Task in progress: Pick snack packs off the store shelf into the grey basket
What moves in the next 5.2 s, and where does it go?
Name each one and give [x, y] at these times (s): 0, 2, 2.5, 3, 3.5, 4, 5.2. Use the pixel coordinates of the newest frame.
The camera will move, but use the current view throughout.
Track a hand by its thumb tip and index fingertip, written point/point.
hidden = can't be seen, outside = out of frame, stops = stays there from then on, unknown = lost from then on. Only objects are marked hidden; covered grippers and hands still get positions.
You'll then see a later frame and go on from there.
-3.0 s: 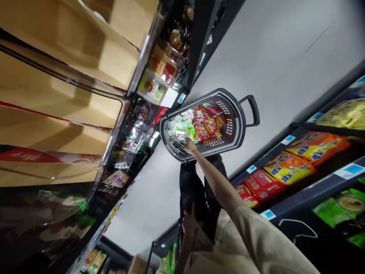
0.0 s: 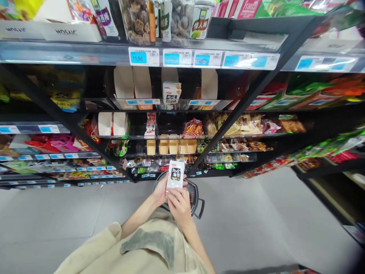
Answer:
white snack packet with black label: [175, 178] [186, 90] hidden hidden hidden hidden hidden
right hand: [169, 196]/[166, 194] [182, 80]/[190, 74] unknown

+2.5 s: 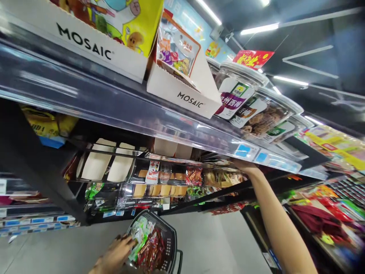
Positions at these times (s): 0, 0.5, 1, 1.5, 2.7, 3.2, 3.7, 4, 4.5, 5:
white snack packet with black label: hidden hidden hidden hidden hidden hidden hidden [159, 247] [191, 243] [185, 235]
left hand: [125, 252]/[136, 245] [132, 244]/[140, 240] [126, 259]/[128, 256] outside outside unknown

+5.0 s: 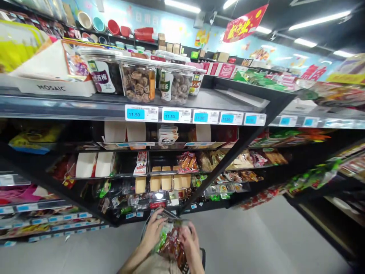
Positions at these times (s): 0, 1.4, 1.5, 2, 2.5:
white snack packet with black label: [173, 220] [159, 207] [157, 208] [165, 211] [182, 202]
left hand: [163, 223]/[168, 221] [155, 197]/[152, 196] [157, 199]/[155, 197] [165, 219]/[165, 212] [169, 215]/[172, 217]
right hand: [184, 231]/[184, 222] [169, 211]/[175, 225] [167, 216]/[172, 229] [170, 216]/[172, 224] [192, 197]/[192, 203]

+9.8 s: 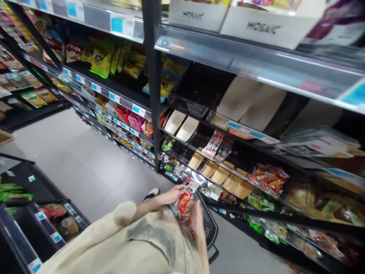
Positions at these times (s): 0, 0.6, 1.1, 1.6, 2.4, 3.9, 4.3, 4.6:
narrow red and white snack packet: [186, 199] [155, 171] [162, 161] [178, 131] [170, 131] hidden hidden hidden
left hand: [190, 194]/[190, 195] [162, 173]/[162, 175] [158, 160]/[161, 162] [156, 156]/[158, 159] [154, 160]/[157, 162] [137, 185]/[137, 188] [147, 197]/[144, 201] [163, 211]/[160, 214]

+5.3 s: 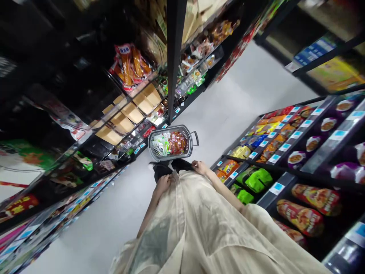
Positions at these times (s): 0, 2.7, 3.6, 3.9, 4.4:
red and yellow snack packet: hidden [182, 170] [164, 219] [187, 210] [203, 205]
right hand: [193, 166]/[191, 165] [183, 168]/[185, 164] [167, 230]/[166, 218] [191, 219]/[191, 210] [215, 209]/[209, 215]

